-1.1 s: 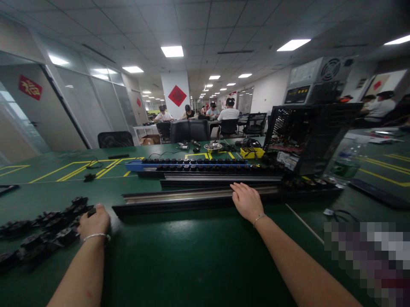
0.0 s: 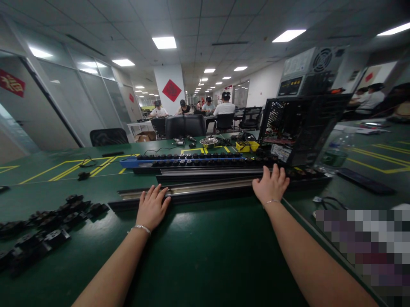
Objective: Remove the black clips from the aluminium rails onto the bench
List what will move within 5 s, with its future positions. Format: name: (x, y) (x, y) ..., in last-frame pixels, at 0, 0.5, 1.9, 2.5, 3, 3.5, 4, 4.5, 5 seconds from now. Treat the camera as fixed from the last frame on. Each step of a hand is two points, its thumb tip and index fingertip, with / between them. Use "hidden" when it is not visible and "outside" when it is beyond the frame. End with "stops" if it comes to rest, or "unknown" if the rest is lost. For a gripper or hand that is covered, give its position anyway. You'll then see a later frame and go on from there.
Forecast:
black plastic clip: hidden (268, 177) (267, 176) (261, 178) (256, 179) (250, 179) (249, 180) (243, 180) (233, 181)
left hand: (168, 198)/(167, 189) (168, 199)/(167, 192) (170, 198)/(167, 196) (169, 198)/(168, 195) (169, 198)/(168, 190) (169, 198)/(168, 190) (170, 198)/(168, 190) (171, 198)/(169, 189) (203, 205)/(203, 188)
right hand: (257, 179)/(263, 168) (265, 180)/(272, 170) (264, 179)/(268, 171) (258, 179)/(260, 174) (254, 180)/(255, 175) (248, 181)/(248, 175) (245, 181)/(246, 175) (240, 181)/(241, 175) (235, 183)/(232, 176)

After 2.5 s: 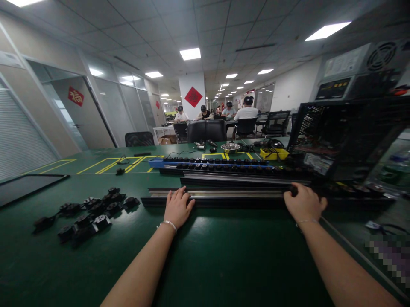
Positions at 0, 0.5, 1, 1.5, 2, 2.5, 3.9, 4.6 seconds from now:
black plastic clip: (293, 190) (287, 191) (279, 191) (277, 191) (271, 191) (259, 191) (238, 192) (222, 191)
left hand: (193, 200)/(191, 197) (193, 200)/(191, 193) (192, 200)/(191, 192) (193, 200)/(192, 193) (194, 201)/(192, 191) (226, 212)/(227, 195) (256, 207)/(246, 192) (239, 201)/(229, 191)
right hand: (289, 192)/(291, 186) (284, 192)/(285, 186) (277, 192)/(277, 186) (273, 192)/(274, 185) (268, 192)/(268, 185) (262, 193)/(257, 185) (266, 191)/(262, 186) (265, 191)/(262, 186)

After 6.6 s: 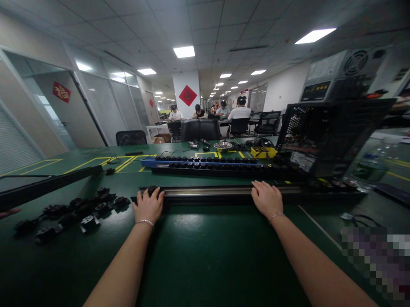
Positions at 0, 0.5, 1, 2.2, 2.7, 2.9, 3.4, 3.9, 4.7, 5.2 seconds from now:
black plastic clip: (152, 190) (139, 190) (132, 191) hidden (121, 193) (122, 193) (128, 194) stops
black plastic clip: hidden hidden hidden hidden hidden hidden hidden hidden (302, 186) (293, 187)
left hand: (163, 193)/(159, 188) (147, 189)/(145, 188) (140, 191)/(140, 188) unknown

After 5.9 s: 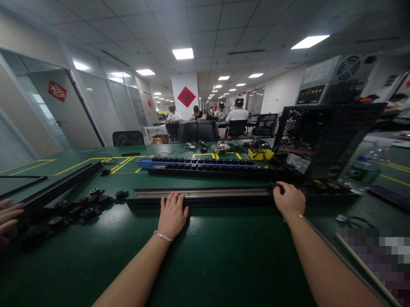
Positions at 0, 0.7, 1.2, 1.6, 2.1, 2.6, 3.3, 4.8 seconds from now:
black plastic clip: (279, 188) (258, 187) (250, 189) (242, 190) (236, 190) (229, 190) (226, 191) (203, 191)
left hand: (185, 206)/(185, 195) (186, 206)/(185, 194) (187, 206)/(186, 194) (187, 206)/(185, 194) (188, 206)/(186, 192) (213, 215)/(219, 198) (235, 211)/(234, 190) (221, 205)/(210, 189)
right hand: (277, 187)/(276, 184) (261, 187)/(257, 184) (255, 188)/(249, 186) (250, 190)/(244, 189) (244, 192)/(237, 189) (238, 194)/(230, 189) (234, 195)/(227, 186) (238, 193)/(237, 186)

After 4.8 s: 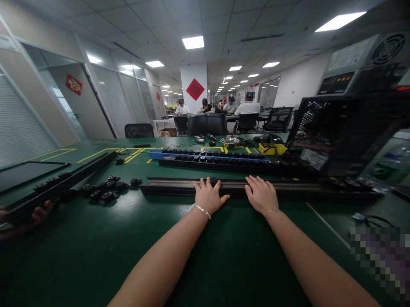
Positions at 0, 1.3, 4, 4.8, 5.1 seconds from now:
black plastic clip: (213, 182) (175, 180) hidden (136, 183) (136, 183)
left hand: (231, 196)/(220, 180) (185, 189)/(182, 180) unknown

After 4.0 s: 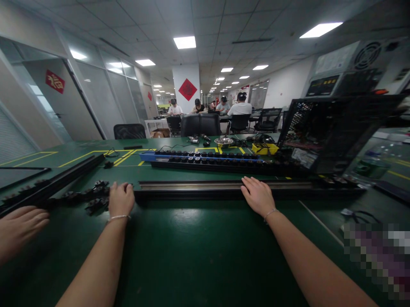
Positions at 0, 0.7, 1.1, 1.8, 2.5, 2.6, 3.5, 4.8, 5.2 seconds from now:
black plastic clip: hidden (321, 180) (319, 180) (318, 179) (306, 180) (305, 180) (293, 181) (268, 181) (262, 182)

